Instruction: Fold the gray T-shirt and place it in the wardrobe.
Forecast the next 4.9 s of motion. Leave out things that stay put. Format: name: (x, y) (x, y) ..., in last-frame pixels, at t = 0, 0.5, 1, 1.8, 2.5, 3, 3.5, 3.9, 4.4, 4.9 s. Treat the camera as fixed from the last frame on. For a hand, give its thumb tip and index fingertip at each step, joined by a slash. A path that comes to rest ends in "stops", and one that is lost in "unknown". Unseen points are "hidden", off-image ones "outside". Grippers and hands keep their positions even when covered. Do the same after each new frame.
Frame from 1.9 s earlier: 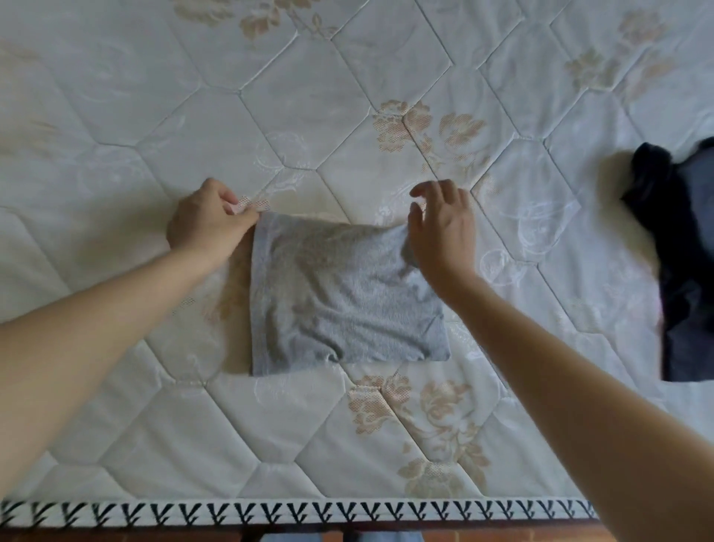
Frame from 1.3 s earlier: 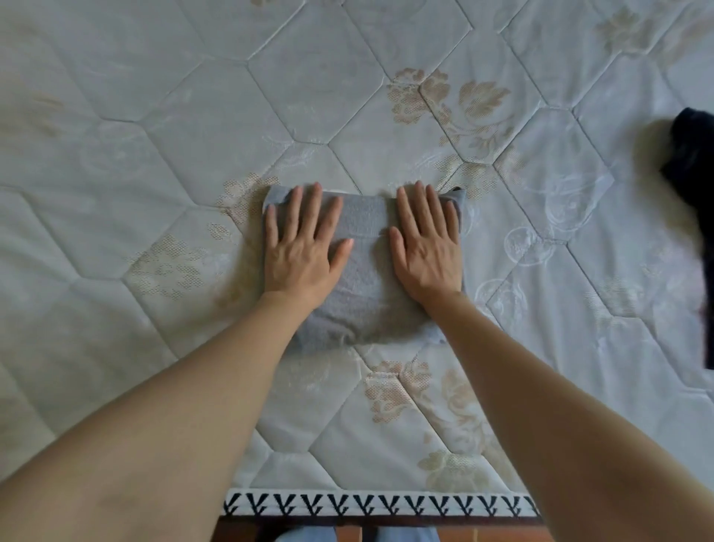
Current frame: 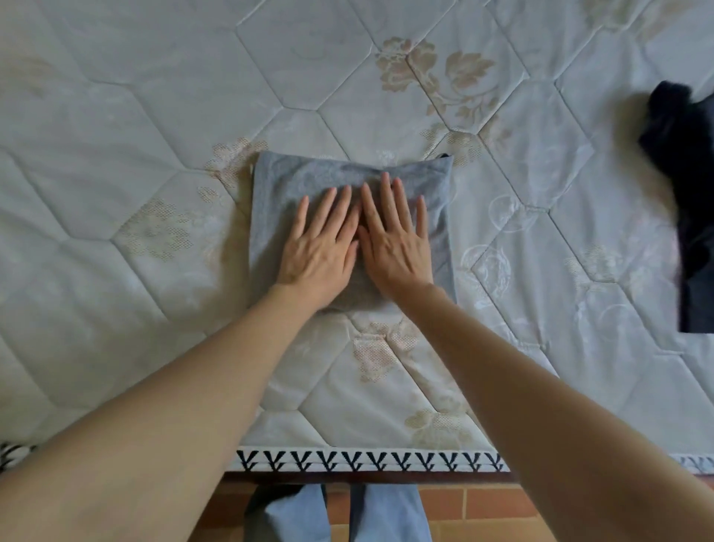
gray T-shirt: (353, 232) (353, 235) (354, 237) (352, 231) (302, 332) hidden hidden hidden hidden hidden
left hand: (354, 240)/(349, 205) (327, 223)/(306, 173) (284, 216)/(261, 227) (269, 198)/(268, 218) unknown
right hand: (361, 225)/(369, 187) (386, 216)/(407, 175) (427, 218)/(452, 219) (426, 205)/(428, 215) (650, 6)/(695, 123) unknown

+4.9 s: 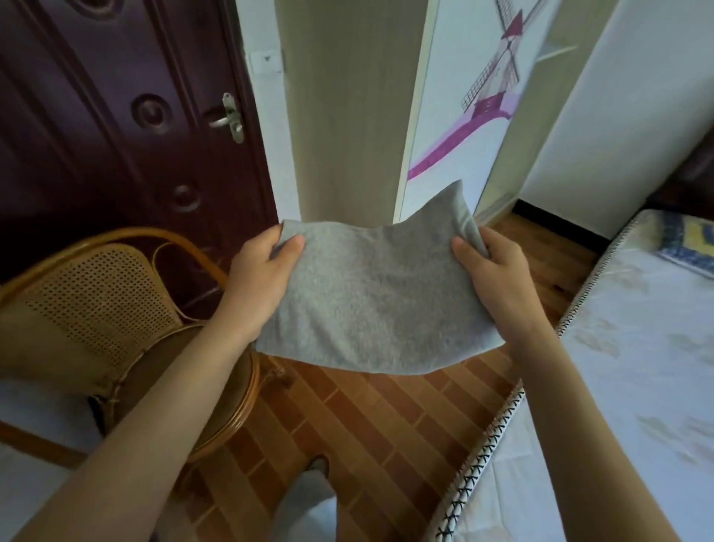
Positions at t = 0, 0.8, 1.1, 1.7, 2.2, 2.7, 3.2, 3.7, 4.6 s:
gray T-shirt: (379, 293) (461, 183) (511, 159) (606, 132) (642, 93) (646, 86) (663, 62) (627, 51) (570, 19)
left hand: (301, 230)/(317, 240) (434, 129)/(440, 135) (489, 107)/(492, 115) (589, 87)/(590, 93) (629, 58)/(634, 60) (629, 55)/(634, 59) (642, 34)/(641, 41) (611, 26)/(615, 27) outside
right hand: (454, 233)/(445, 247) (530, 166)/(525, 185) (577, 142)/(571, 160) (675, 119)/(667, 133) (699, 82)/(695, 90) (691, 71)/(687, 83) (703, 42)/(700, 55) (653, 34)/(651, 47) outside/(575, 11)

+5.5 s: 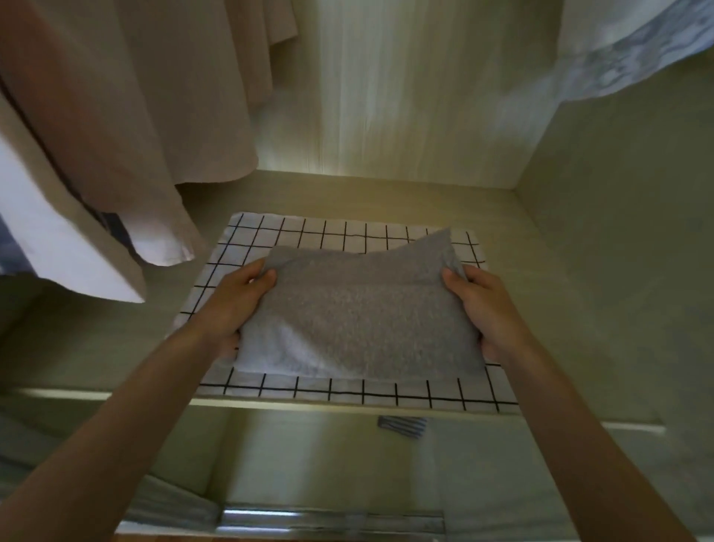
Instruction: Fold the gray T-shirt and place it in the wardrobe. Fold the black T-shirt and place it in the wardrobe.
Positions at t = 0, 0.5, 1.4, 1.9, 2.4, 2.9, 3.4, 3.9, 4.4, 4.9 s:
gray T-shirt: (360, 313) (358, 329) (365, 332) (359, 331) (357, 328) (359, 333) (355, 328) (354, 332) (394, 423) (394, 423)
left hand: (279, 265)/(285, 254) (294, 302)/(283, 314) (312, 289)/(313, 262) (340, 293)/(329, 261) (356, 327)/(345, 294) (317, 335)/(306, 296) (339, 313)/(337, 277) (332, 331)/(326, 293) outside/(151, 499) unknown
right hand: (441, 268)/(431, 275) (433, 316)/(436, 328) (425, 291)/(427, 276) (385, 293)/(401, 266) (364, 315)/(378, 286) (411, 342)/(430, 309) (373, 314)/(384, 280) (367, 322)/(382, 298) (247, 410)/(236, 427) outside

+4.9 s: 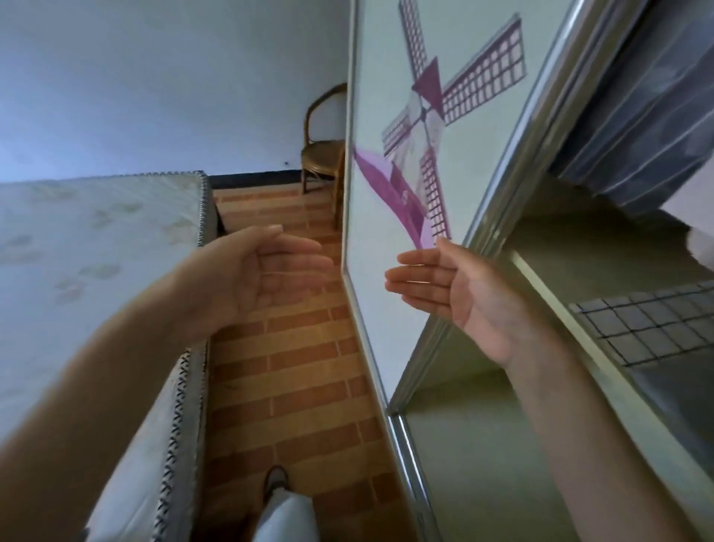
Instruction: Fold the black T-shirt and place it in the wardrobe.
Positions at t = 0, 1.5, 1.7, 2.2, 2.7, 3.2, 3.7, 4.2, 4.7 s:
left hand: (282, 234)/(319, 256) (175, 62)/(195, 73) (182, 61)/(200, 71) (172, 30)/(187, 38) (167, 26)/(180, 32) (149, 17)/(161, 23) (87, 10)/(100, 15) (23, 18)/(35, 21) outside
right hand: (437, 242)/(399, 264) (251, 55)/(234, 71) (250, 55)/(236, 70) (223, 24)/(211, 36) (217, 19)/(208, 29) (191, 9)/(186, 18) outside/(114, 8) (44, 2)/(45, 13) outside

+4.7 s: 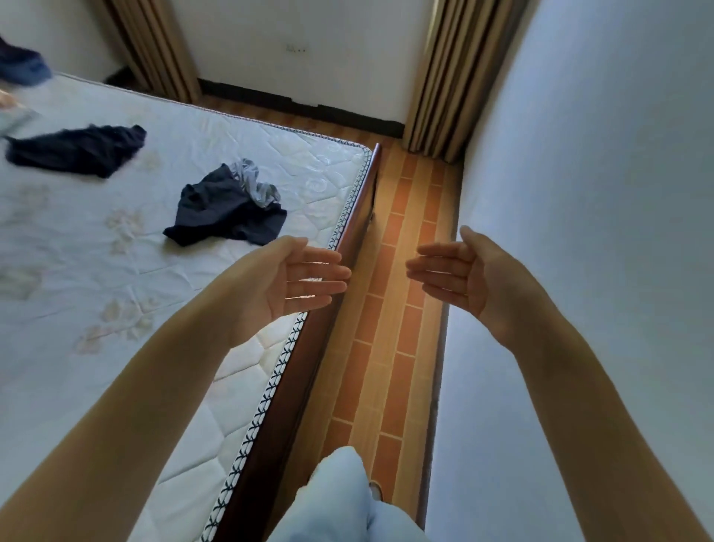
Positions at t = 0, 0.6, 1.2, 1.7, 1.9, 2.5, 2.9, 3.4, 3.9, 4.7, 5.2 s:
black T-shirt with a print: (221, 212) (221, 212) (221, 212) (221, 212) (221, 212) (222, 205) (218, 193) (201, 134) (153, 92) (25, 131) (10, 122)
left hand: (307, 245)/(341, 262) (237, 101)/(265, 116) (198, 105)/(217, 112) (218, 164)/(220, 165) (228, 179)/(224, 181) (242, 193)/(232, 212) (219, 198)/(222, 200) (145, 117)/(150, 118) (43, 16)/(59, 12) outside outside
right hand: (461, 232)/(415, 255) (340, 85)/(317, 109) (274, 77)/(266, 92) (239, 145)/(239, 155) (232, 166)/(232, 174) (246, 192)/(233, 197) (237, 173)/(214, 176) (168, 91)/(167, 97) (122, 24)/(127, 28) outside outside

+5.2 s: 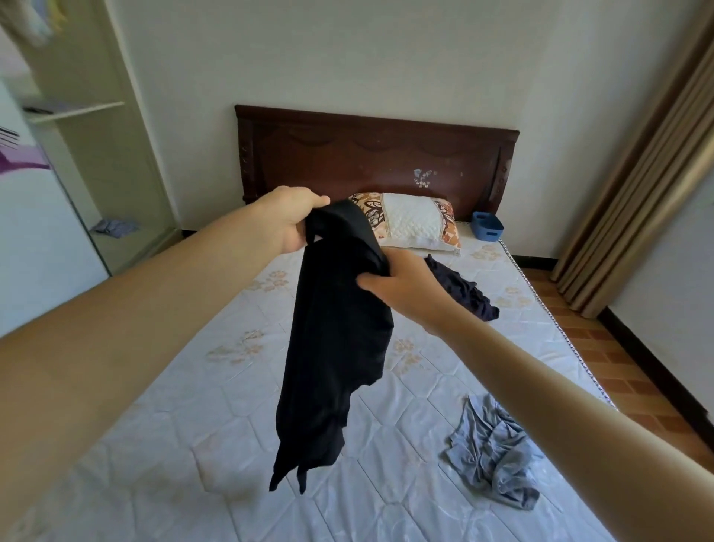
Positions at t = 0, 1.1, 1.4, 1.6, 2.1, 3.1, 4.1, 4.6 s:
black T-shirt with a print: (331, 333) (374, 316) (396, 323) (377, 348) (337, 310) (358, 377) (396, 357) (435, 363)
left hand: (328, 204)/(328, 206) (358, 355)/(363, 317) (329, 336)/(309, 345) (289, 285)/(286, 299) (286, 220)/(288, 221) (346, 241)/(335, 240) (426, 285)/(416, 242) (427, 320)/(445, 306)
right hand: (356, 279)/(365, 282) (411, 127)/(390, 133) (500, 136)/(485, 142) (528, 187)/(517, 197) (535, 223)/(520, 224) (347, 250)/(351, 245) (414, 212)/(400, 214) (460, 204)/(444, 212)

